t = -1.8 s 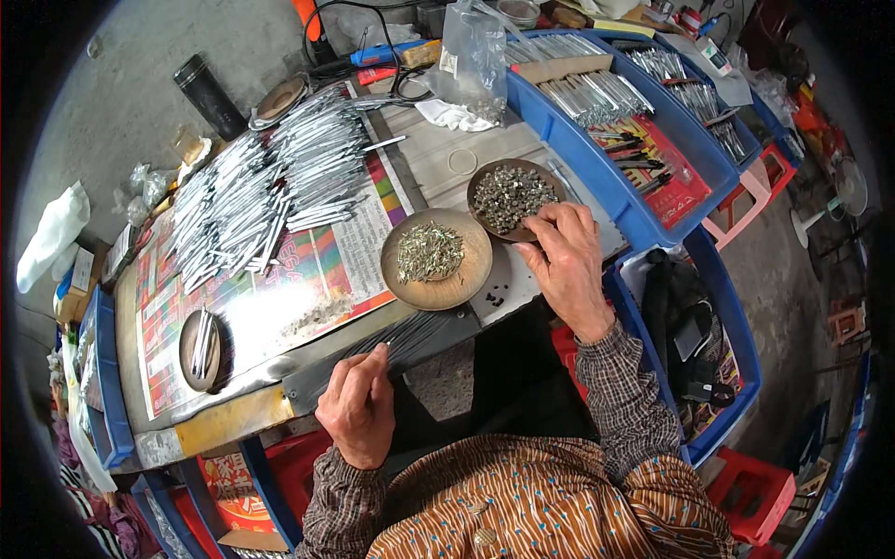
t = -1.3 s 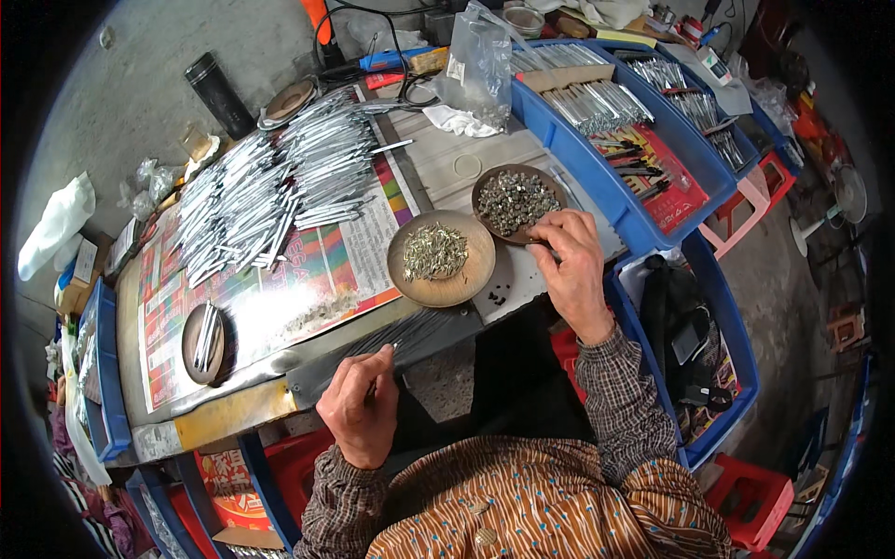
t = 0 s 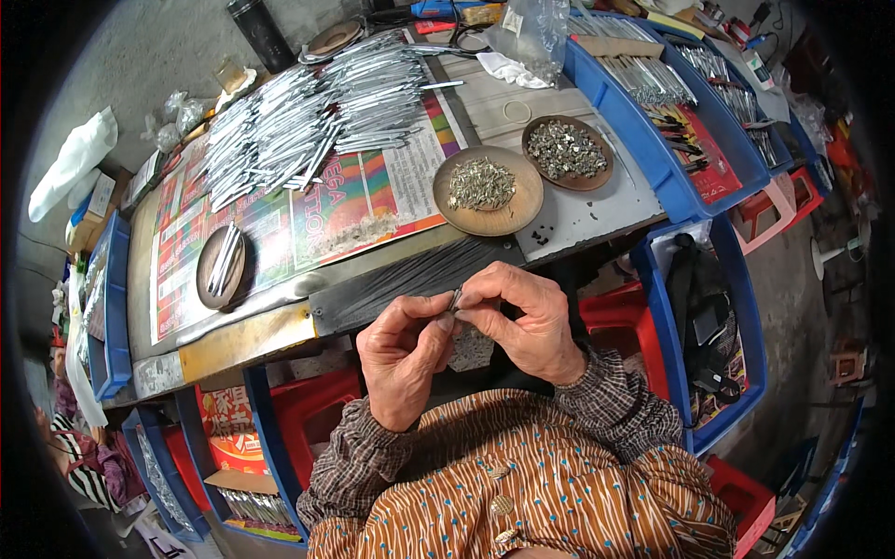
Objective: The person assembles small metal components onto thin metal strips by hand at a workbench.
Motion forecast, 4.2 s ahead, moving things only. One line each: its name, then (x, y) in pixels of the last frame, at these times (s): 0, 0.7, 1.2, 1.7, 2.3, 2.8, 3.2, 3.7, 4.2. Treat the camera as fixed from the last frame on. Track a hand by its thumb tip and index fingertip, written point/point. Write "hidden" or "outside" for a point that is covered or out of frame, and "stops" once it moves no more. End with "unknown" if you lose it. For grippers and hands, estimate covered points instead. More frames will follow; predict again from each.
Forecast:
thin silver metal strip: (453, 303) (457, 312) (446, 313) (445, 305) (444, 305) (438, 308) (417, 306) (404, 281) (433, 281)
small metal hinge piece: (459, 293) (464, 297) (453, 301) (451, 295) (452, 294) (447, 300) (427, 302) hidden hidden
left hand: (446, 317)/(449, 300) (448, 324)/(450, 309) (437, 328)/(442, 311) (439, 319)/(441, 304) (439, 325)/(442, 313) (439, 326)/(442, 312) (409, 322)/(413, 308) (391, 312)/(404, 291) (421, 295)/(427, 286)
right hand: (461, 313)/(463, 297) (465, 313)/(480, 287) (458, 320)/(465, 301) (452, 310)/(464, 292) (443, 305)/(459, 244) (442, 308)/(457, 306) (446, 295)/(470, 292) (460, 279)/(478, 277) (456, 299)/(468, 282)

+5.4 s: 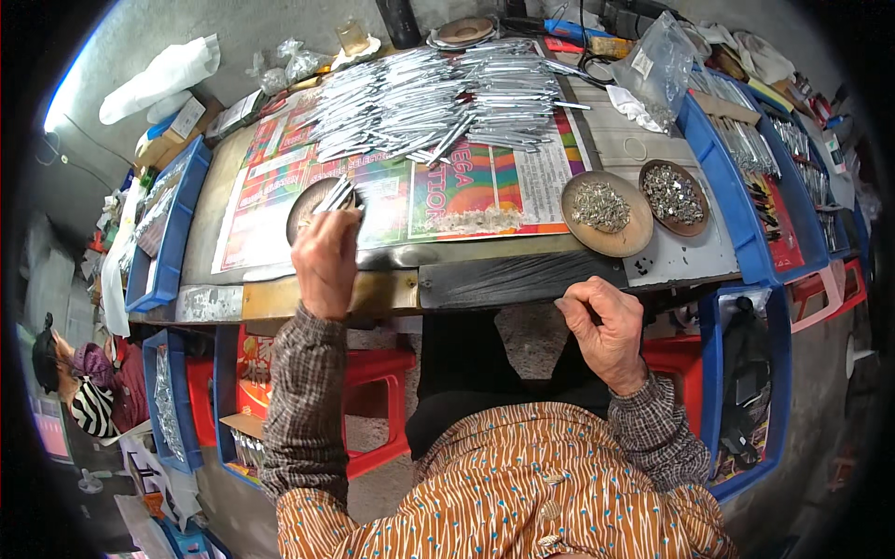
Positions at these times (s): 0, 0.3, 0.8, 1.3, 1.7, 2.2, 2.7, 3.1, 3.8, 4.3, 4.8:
thin silver metal strip: hidden hidden hidden hidden hidden hidden (450, 141) (458, 128) (461, 178) (549, 294) (556, 314)
left hand: (352, 224)/(353, 219) (338, 209)/(337, 206) (335, 204)/(338, 201) (403, 235)/(407, 226) (418, 241)/(421, 231) (426, 240)/(428, 232) (430, 167)/(428, 163) (445, 145)/(440, 139) (449, 191)/(450, 182) (536, 319)/(538, 303) (544, 335)/(544, 316)
right hand: (554, 302)/(570, 299) (578, 281)/(591, 276) (597, 258)/(608, 234) (588, 262)/(602, 233) (590, 263)/(606, 227) (589, 264)/(601, 227) (595, 264)/(607, 241) (597, 270)/(606, 243) (603, 262)/(614, 256) (570, 307)/(576, 295) (566, 310)/(572, 298)

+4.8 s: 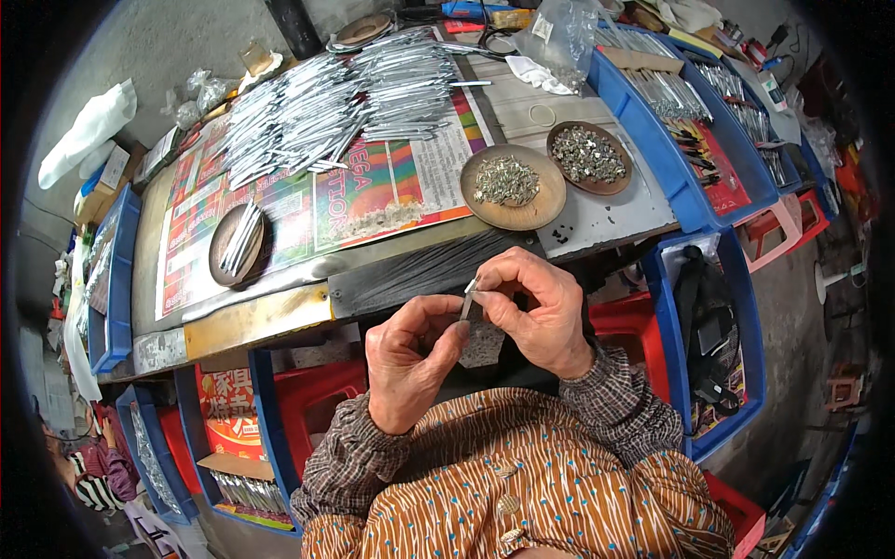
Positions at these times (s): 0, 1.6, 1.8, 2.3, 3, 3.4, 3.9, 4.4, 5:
thin silver metal strip: (467, 302) (454, 268) (452, 265) (463, 271) (467, 294) (470, 298) (467, 301) (459, 298) (458, 295)
small metal hinge piece: hidden hidden hidden (582, 196) (472, 285) (474, 290) (475, 289) (463, 289) (463, 288)
left hand: (464, 325)/(461, 305) (435, 286)/(446, 271) (432, 285)/(440, 270) (440, 289)/(451, 276) (454, 308)/(457, 293) (459, 314)/(464, 297) (453, 314)/(460, 297) (448, 313)/(453, 299) (455, 307)/(451, 301)
right hand: (480, 296)/(483, 282) (591, 200)/(597, 183) (584, 201)/(593, 180) (584, 204)/(589, 198) (479, 305)/(480, 289) (474, 309)/(477, 295) (478, 304)/(496, 272) (470, 310)/(475, 287) (464, 301)/(469, 290)

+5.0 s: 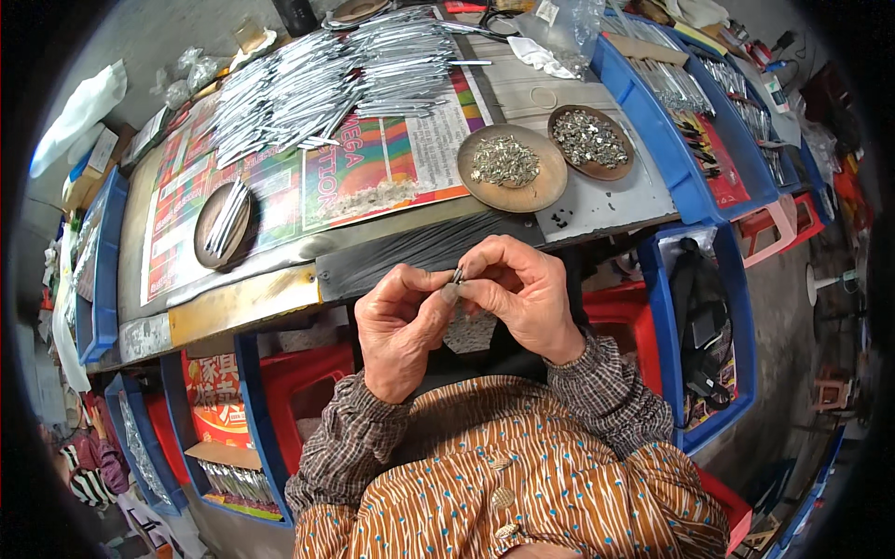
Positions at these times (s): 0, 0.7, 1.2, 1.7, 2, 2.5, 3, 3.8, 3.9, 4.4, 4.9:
thin silver metal strip: (454, 279) (453, 280) (451, 278) (451, 273) (450, 275) (448, 279) (447, 273) (432, 247) (451, 236) (445, 277) (453, 283)
left hand: (450, 292)/(447, 285) (444, 294)/(446, 278) (446, 292)/(447, 278) (444, 289)/(445, 275) (442, 289)/(443, 276) (439, 295)/(440, 282) (442, 294)/(441, 285) (415, 277)/(426, 264) (433, 268)/(441, 259) (424, 299)/(429, 281) (437, 310)/(441, 294)
right hand: (460, 286)/(466, 274) (459, 284)/(470, 273) (458, 283)/(470, 268) (450, 281)/(464, 269) (456, 278)/(468, 245) (455, 254)/(478, 208) (441, 279)/(459, 281) (477, 248)/(495, 247) (478, 245)/(496, 243) (447, 295)/(463, 275) (450, 286)/(466, 289)

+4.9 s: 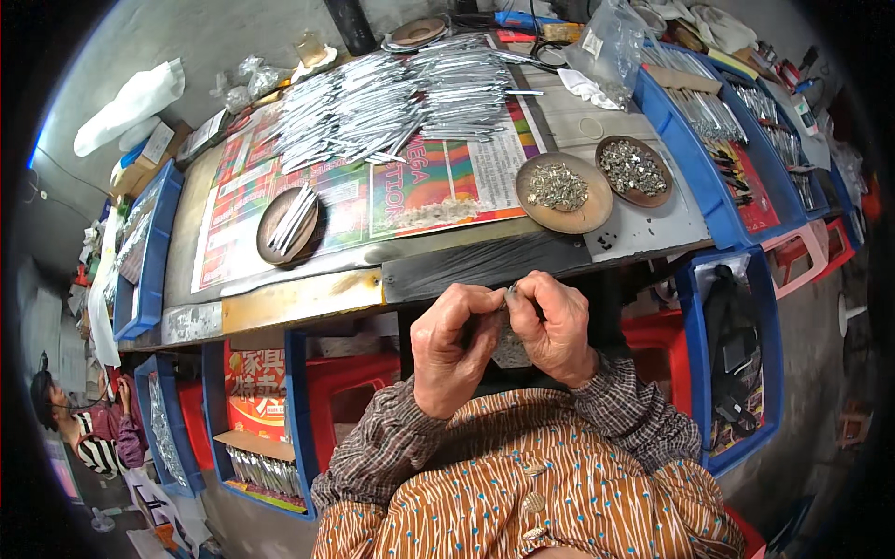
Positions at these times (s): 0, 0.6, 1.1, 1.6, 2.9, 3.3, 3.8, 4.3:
thin silver metal strip: (508, 292) (319, 218) (307, 200) (306, 199) (295, 221) stops
thin silver metal strip: hidden hidden (385, 156) (385, 156) (385, 156) (378, 174) (425, 207) (507, 276)
left hand: (490, 317)/(495, 302) (315, 239)/(318, 228) (306, 217)/(307, 213) (303, 212)/(304, 209) (361, 173)/(362, 172) (367, 180)/(367, 177) (412, 215)/(413, 210) (494, 291)/(498, 275)
right hand: (504, 295)/(518, 299) (524, 269)/(539, 262) (567, 231)/(578, 224) (548, 240)/(559, 207) (550, 248)/(559, 222) (554, 245)/(560, 229) (555, 246)/(569, 238) (519, 288)/(523, 278)

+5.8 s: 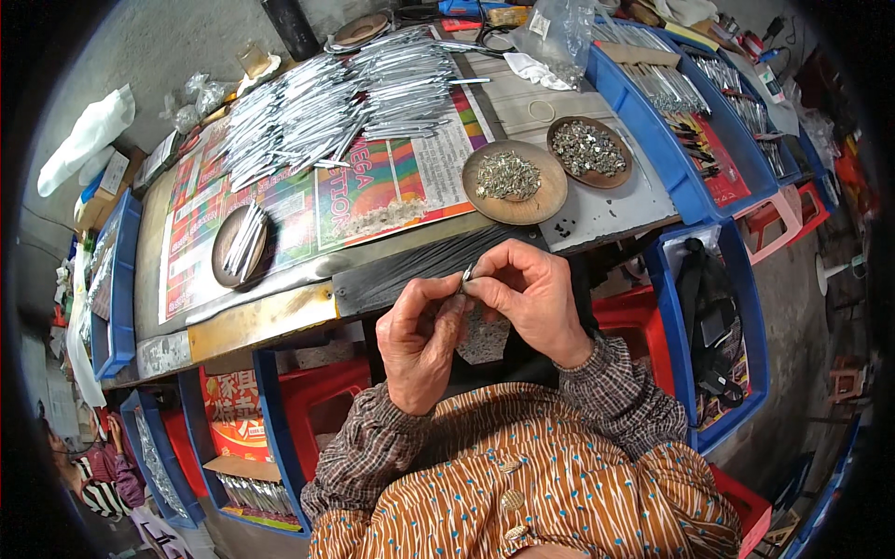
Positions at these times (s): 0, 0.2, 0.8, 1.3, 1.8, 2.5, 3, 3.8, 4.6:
thin silver metal strip: (464, 282) (470, 281) (492, 278) (466, 268) (471, 268) (467, 280) (451, 291) (462, 291) (475, 288)
small metal hinge piece: hidden hidden hidden hidden hidden (474, 273) (459, 285) hidden hidden
left hand: (458, 300)/(460, 280) (462, 297)/(463, 280) (471, 299)/(477, 279) (448, 287)/(459, 272) (448, 283)/(456, 272) (457, 297)/(461, 281) (440, 301)/(446, 284) (445, 298)/(449, 279) (448, 300)/(453, 285)
right hand: (470, 285)/(474, 277) (472, 274)/(470, 263) (512, 277)/(510, 266) (580, 194)/(587, 171) (583, 192)/(589, 180) (488, 288)/(486, 275) (468, 294)/(471, 282) (477, 297)/(492, 281) (497, 301)/(519, 289)

